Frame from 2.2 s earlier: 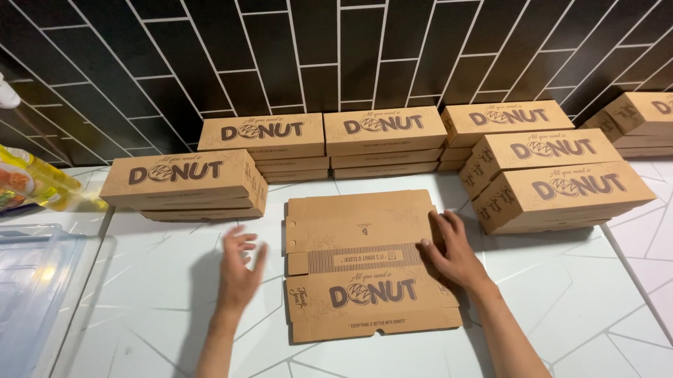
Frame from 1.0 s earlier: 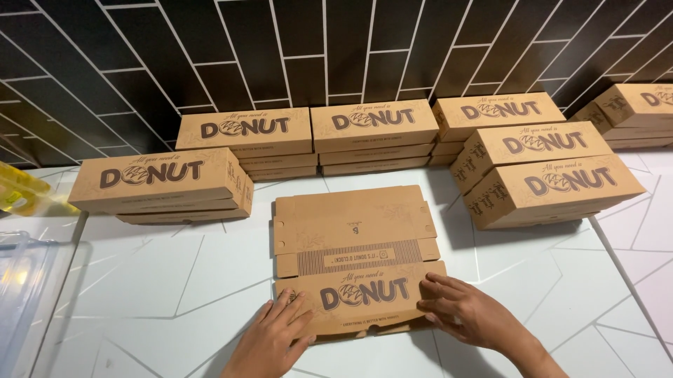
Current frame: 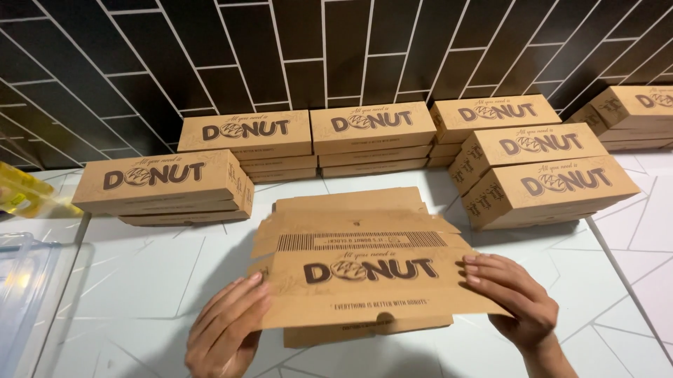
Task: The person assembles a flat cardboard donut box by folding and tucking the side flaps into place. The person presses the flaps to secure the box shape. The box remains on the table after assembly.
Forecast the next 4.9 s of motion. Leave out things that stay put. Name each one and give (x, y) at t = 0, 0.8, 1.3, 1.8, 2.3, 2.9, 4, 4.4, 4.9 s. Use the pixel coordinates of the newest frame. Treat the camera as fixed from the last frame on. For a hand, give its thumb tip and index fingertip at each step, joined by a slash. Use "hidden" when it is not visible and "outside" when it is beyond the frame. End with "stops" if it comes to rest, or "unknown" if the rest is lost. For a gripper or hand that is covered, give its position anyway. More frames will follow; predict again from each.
flat cardboard donut box blank: (366, 255) (353, 261) (364, 252) (365, 250) (366, 252) (366, 259) stops
left hand: (255, 309)/(269, 300) (291, 207)/(284, 208) (293, 209)/(280, 186) (300, 219)/(298, 188) (350, 207)/(343, 177) (340, 238)/(347, 208) (351, 236)/(355, 206) (323, 224)/(304, 201) (348, 235)/(352, 205)
right hand: (489, 305)/(468, 278) (395, 236)/(411, 193) (358, 265)/(365, 229) (354, 261)/(362, 228) (356, 263)/(363, 230) (344, 226)/(351, 199) (354, 234)/(354, 206) (391, 207)/(411, 190) (355, 235)/(353, 207)

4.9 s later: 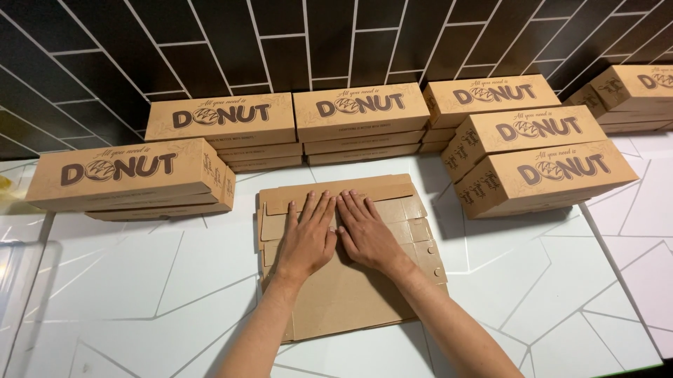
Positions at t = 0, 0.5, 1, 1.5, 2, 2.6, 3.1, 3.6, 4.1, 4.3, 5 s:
left hand: (330, 231)/(334, 199) (306, 217)/(283, 194) (325, 225)/(324, 197) (321, 223)/(313, 195) (306, 218)/(288, 194) (331, 230)/(336, 199) (313, 218)/(296, 192) (318, 222)/(312, 194) (335, 238)/(336, 205) (325, 230)/(326, 202) (334, 232)/(336, 201)
right hand: (338, 230)/(336, 201) (368, 199)/(397, 182) (348, 218)/(350, 192) (349, 217)/(360, 190) (376, 197)/(390, 178) (343, 226)/(340, 200) (365, 203)/(384, 181) (358, 210)/(363, 187) (336, 236)/(339, 204) (346, 225)/(344, 200) (336, 234)/(338, 201)

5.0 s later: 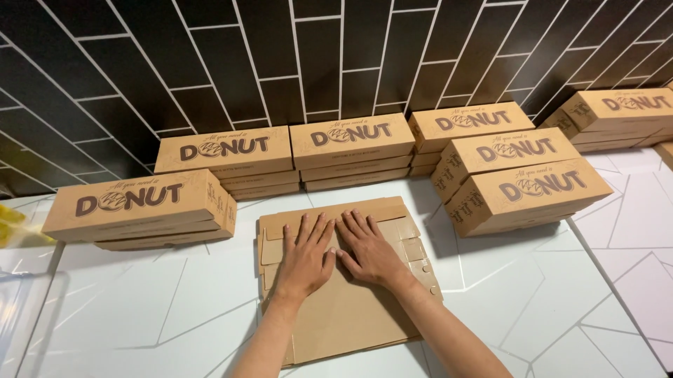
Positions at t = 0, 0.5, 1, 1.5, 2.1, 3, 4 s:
left hand: (331, 252)/(333, 222) (310, 238)/(293, 214) (324, 242)/(328, 216) (325, 240)/(317, 215) (312, 237)/(296, 214) (313, 240)/(296, 218) (321, 241)/(305, 219)
right hand: (334, 254)/(335, 223) (359, 223)/(381, 202) (349, 233)/(347, 211) (347, 234)/(353, 208) (375, 220)/(388, 200) (367, 225)/(387, 206) (352, 235)/(364, 210)

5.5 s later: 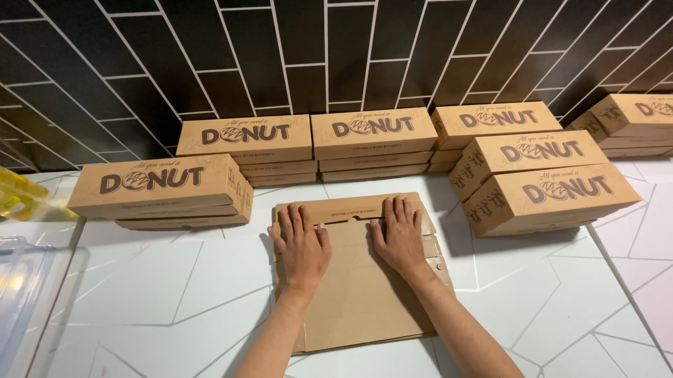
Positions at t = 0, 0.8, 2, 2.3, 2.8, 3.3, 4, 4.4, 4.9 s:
flat cardboard donut box blank: (361, 271) (357, 267) (357, 257) stops
left hand: (320, 227)/(305, 208) (376, 296)/(375, 257) (351, 248)/(344, 222) (343, 251)/(346, 221) (317, 232)/(303, 208) (336, 240)/(332, 216) (345, 248)/(344, 222) (318, 236)/(306, 212) (331, 243)/(328, 216)
right hand: (372, 222)/(385, 201) (379, 216)/(376, 200) (373, 257)/(372, 229) (351, 247)/(348, 221) (383, 219)/(400, 199) (368, 232)/(366, 209) (355, 244)/(351, 219) (388, 219)/(401, 200) (371, 231)/(374, 209)

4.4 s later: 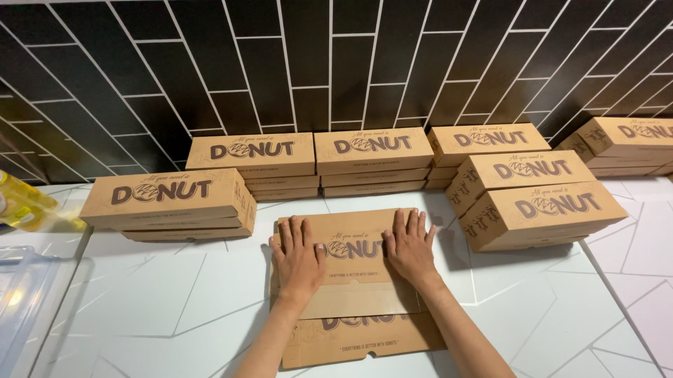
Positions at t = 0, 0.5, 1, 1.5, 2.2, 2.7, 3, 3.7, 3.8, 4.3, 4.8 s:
left hand: (318, 246)/(306, 222) (331, 252)/(328, 227) (344, 260)/(339, 231) (311, 244)/(305, 221) (306, 243)/(300, 220) (344, 261)/(343, 235) (308, 245)/(303, 223) (320, 256)/(317, 230) (313, 257)/(305, 232) (338, 265)/(332, 237) (345, 275)/(336, 246)
right hand: (386, 230)/(398, 212) (369, 241)/(373, 221) (347, 259)/(349, 233) (388, 231)/(398, 213) (386, 233)/(394, 214) (351, 260)/(347, 234) (386, 236)/(393, 215) (375, 246)/(376, 224) (386, 244)/(393, 222) (359, 261)/(355, 232) (353, 273)/(357, 240)

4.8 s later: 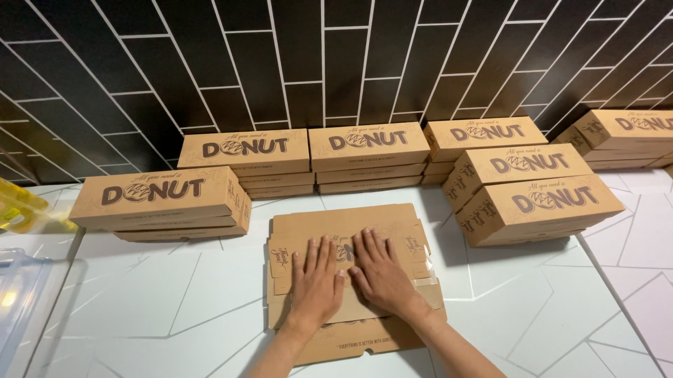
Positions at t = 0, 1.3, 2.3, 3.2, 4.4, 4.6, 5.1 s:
left hand: (343, 271)/(334, 242) (309, 265)/(292, 240) (349, 276)/(343, 245) (305, 264)/(295, 238) (297, 262)/(285, 237) (339, 273)/(329, 242) (294, 262)/(282, 237)
right hand: (351, 268)/(354, 235) (378, 252)/(393, 224) (347, 275)/(345, 243) (377, 251)/(386, 223) (388, 247)/(400, 224) (350, 269)/(354, 236) (393, 247)/(400, 224)

